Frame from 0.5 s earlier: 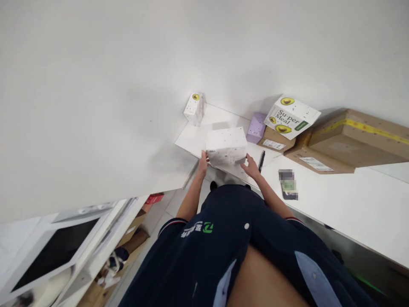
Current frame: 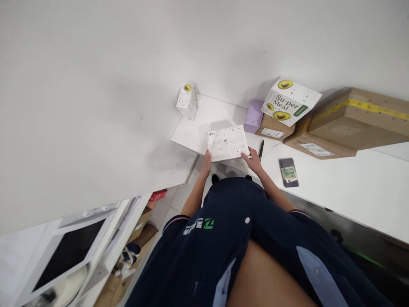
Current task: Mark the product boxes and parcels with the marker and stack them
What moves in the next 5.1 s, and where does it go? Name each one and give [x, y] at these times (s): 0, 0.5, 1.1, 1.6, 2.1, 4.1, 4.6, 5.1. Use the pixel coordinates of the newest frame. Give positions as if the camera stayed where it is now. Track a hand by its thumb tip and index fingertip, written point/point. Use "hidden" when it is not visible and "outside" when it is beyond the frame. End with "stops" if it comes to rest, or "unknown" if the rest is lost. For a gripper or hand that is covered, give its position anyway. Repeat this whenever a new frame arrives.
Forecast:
large white Super Meal box: [228, 143] [228, 141] [229, 150] [230, 150] [225, 146] [230, 141] [230, 142] [229, 153]
right hand: [242, 154]/[245, 147] [243, 150]/[245, 141] [243, 147]/[247, 143] [245, 146]/[250, 143] [245, 146]/[244, 148] [252, 142]/[247, 144] [250, 142]/[247, 139] [243, 151]/[245, 142]

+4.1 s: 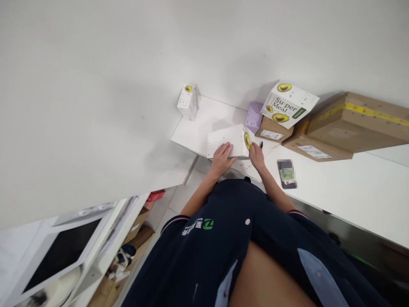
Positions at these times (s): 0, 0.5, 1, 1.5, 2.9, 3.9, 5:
large white Super Meal box: [230, 142] [230, 142] [228, 153] [231, 152] [232, 148] stops
black marker: [261, 146] [261, 146] [261, 146] [261, 146] [274, 143] [249, 151] [253, 150]
left hand: [236, 158]/[235, 146] [228, 157]/[216, 145] [212, 147]/[203, 140] [218, 153]/[215, 144] [232, 165]/[230, 154] stops
right hand: [251, 143]/[247, 145] [249, 143]/[247, 140] [243, 152]/[245, 143] [245, 152]/[247, 146] [267, 147]/[268, 143] [237, 147]/[237, 149] [243, 144]/[243, 147]

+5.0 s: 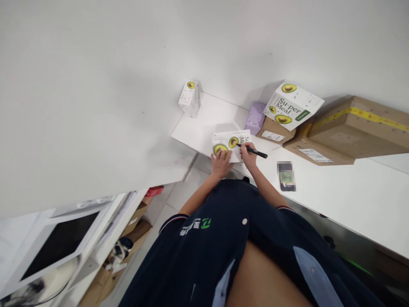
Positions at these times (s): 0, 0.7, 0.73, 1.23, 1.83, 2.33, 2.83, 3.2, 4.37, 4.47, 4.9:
large white Super Meal box: [231, 145] [232, 146] [232, 147] [232, 146] [232, 147] [220, 144] [232, 138] [231, 137] [229, 145] [229, 145] [232, 147]
smartphone in clear case: [286, 176] [286, 176] [286, 176] [285, 172] [277, 164] [242, 153] [237, 162] [238, 161] [242, 159] [252, 158] [279, 168]
right hand: [243, 144]/[244, 147] [251, 158]/[253, 161] [251, 157]/[253, 160] [277, 178]/[293, 174] [282, 163]/[272, 166] [247, 149]/[233, 153] [241, 155]/[229, 159] [243, 153]/[229, 158] [249, 153]/[235, 153] [260, 154]/[245, 154] [273, 171]/[284, 167]

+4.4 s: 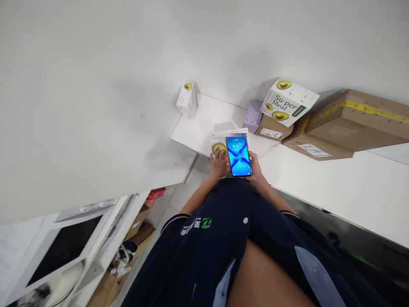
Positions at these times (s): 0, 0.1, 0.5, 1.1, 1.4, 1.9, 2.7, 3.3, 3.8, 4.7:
large white Super Meal box: [228, 143] [228, 144] [231, 145] [217, 132] [210, 114] [201, 99] stops
slim white Super Meal box: [289, 102] [289, 102] [289, 102] [289, 102] [289, 102] [289, 102] [283, 102] [244, 130] [227, 152] [227, 152]
smartphone in clear case: [238, 155] [249, 154] [278, 165] [275, 168] [275, 170] stops
right hand: [247, 151]/[234, 152] [258, 151]/[244, 152] [273, 168]/[284, 164] [269, 172]/[282, 168] [272, 172]/[283, 169] [274, 182]/[283, 182] [283, 103]/[299, 90] [256, 132]/[258, 130] [238, 155]/[237, 153] [239, 150]/[241, 148]

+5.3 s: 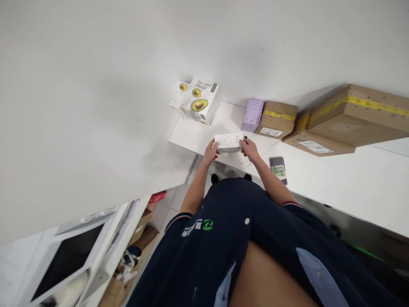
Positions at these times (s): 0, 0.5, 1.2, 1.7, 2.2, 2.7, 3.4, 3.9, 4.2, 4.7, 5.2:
slim white Super Meal box: [228, 142] [228, 141] [225, 145] [231, 149] [230, 150] [231, 150] [233, 151] [234, 152] [234, 152] [235, 152] [237, 152]
black marker: [245, 139] [245, 139] [245, 139] [245, 139] [245, 139] [248, 145] [253, 147] [251, 151] [248, 151] [256, 148] [263, 151]
left hand: [219, 141]/[217, 139] [219, 141]/[217, 140] [230, 154]/[226, 147] [234, 162]/[235, 155] [220, 152]/[215, 149] [222, 151]/[216, 142] [228, 152]/[223, 145] [231, 150]/[227, 145] stops
right hand: [239, 140]/[239, 141] [239, 140]/[242, 138] [241, 148]/[243, 151] [245, 152]/[243, 155] [243, 149]/[242, 153] [248, 152]/[251, 151] [244, 142]/[242, 141] [237, 147]/[237, 148] [236, 148]/[235, 148] [243, 144]/[242, 146] [258, 159]/[259, 163]

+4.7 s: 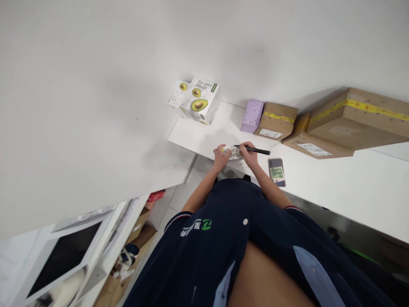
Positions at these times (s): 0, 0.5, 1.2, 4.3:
black marker: [254, 150] [262, 153] [251, 152] [251, 152]
smartphone in clear case: [277, 172] [277, 172] [275, 167] [256, 160]
right hand: [242, 145]/[241, 147] [257, 161]/[257, 165] [266, 168]/[280, 163] [263, 153]/[249, 152]

